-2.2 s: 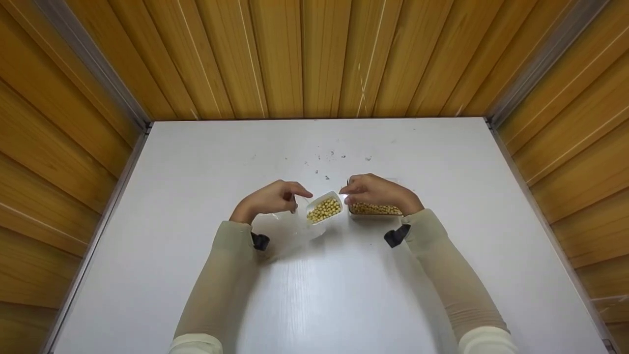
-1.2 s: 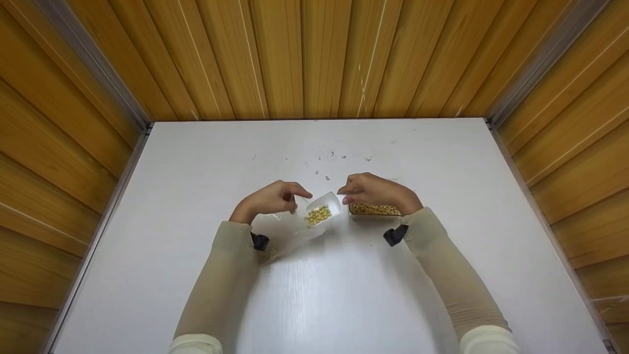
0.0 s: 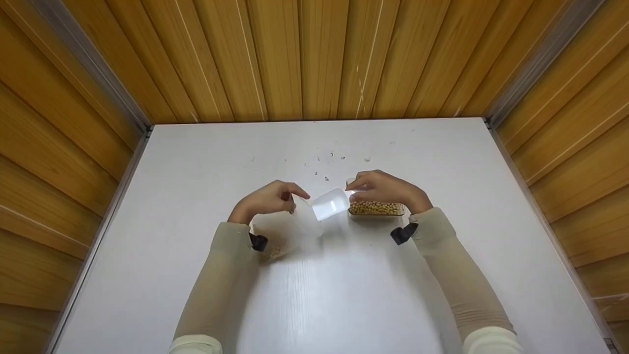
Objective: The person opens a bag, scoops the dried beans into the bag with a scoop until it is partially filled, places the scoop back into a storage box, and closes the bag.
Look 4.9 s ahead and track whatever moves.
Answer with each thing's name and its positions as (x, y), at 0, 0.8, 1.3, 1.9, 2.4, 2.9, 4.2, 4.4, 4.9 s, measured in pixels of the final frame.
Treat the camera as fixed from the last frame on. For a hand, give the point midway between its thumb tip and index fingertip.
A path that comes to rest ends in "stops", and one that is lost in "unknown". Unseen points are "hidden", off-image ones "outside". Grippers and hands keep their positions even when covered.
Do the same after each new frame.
white plastic scoop: (331, 204) (353, 192) (368, 188) (380, 188) (386, 187) (388, 186) (394, 194) (392, 195) (389, 197)
right hand: (352, 200) (375, 192) (389, 188) (400, 187) (405, 186) (406, 185) (412, 195) (408, 197) (404, 199)

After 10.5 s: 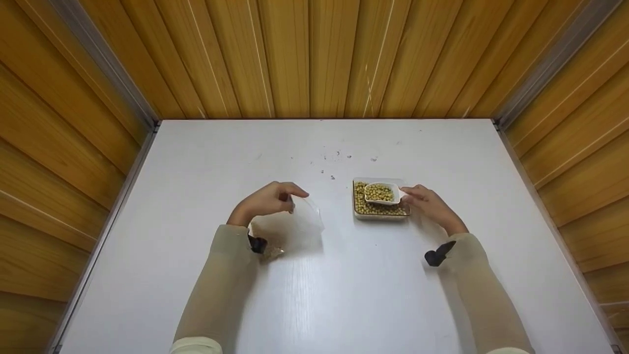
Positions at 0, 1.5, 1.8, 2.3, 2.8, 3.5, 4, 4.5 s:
white plastic scoop: (383, 194) (388, 190) (388, 187) (387, 186) (381, 185) (365, 191) (352, 196) (341, 197)
right hand: (407, 196) (411, 194) (412, 192) (411, 191) (405, 189) (389, 193) (376, 196) (365, 197)

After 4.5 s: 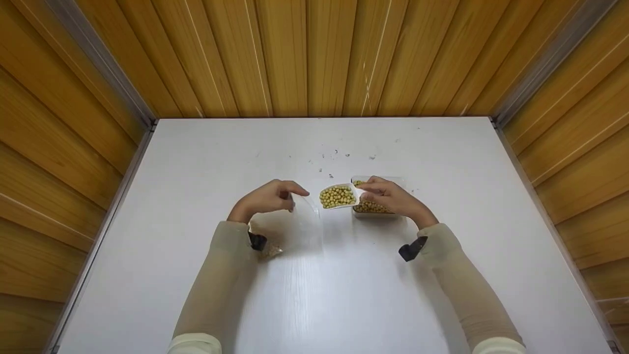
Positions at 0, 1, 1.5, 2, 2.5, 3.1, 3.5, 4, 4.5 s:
white plastic scoop: (339, 196) (328, 203) stops
right hand: (364, 195) (354, 201) stops

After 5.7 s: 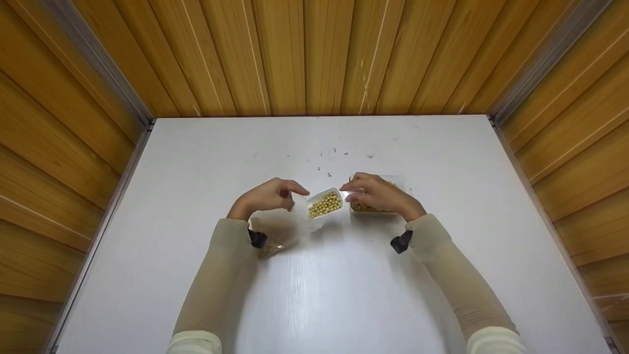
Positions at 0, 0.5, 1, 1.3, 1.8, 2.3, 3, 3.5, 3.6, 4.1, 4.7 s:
white plastic scoop: (325, 203) (326, 203) (325, 203) (325, 203) (325, 204) (325, 204) (329, 200) (334, 194) (337, 193) (353, 185) (369, 181)
right hand: (348, 200) (348, 200) (347, 200) (348, 199) (348, 199) (348, 199) (352, 196) (358, 191) (360, 191) (377, 184) (392, 181)

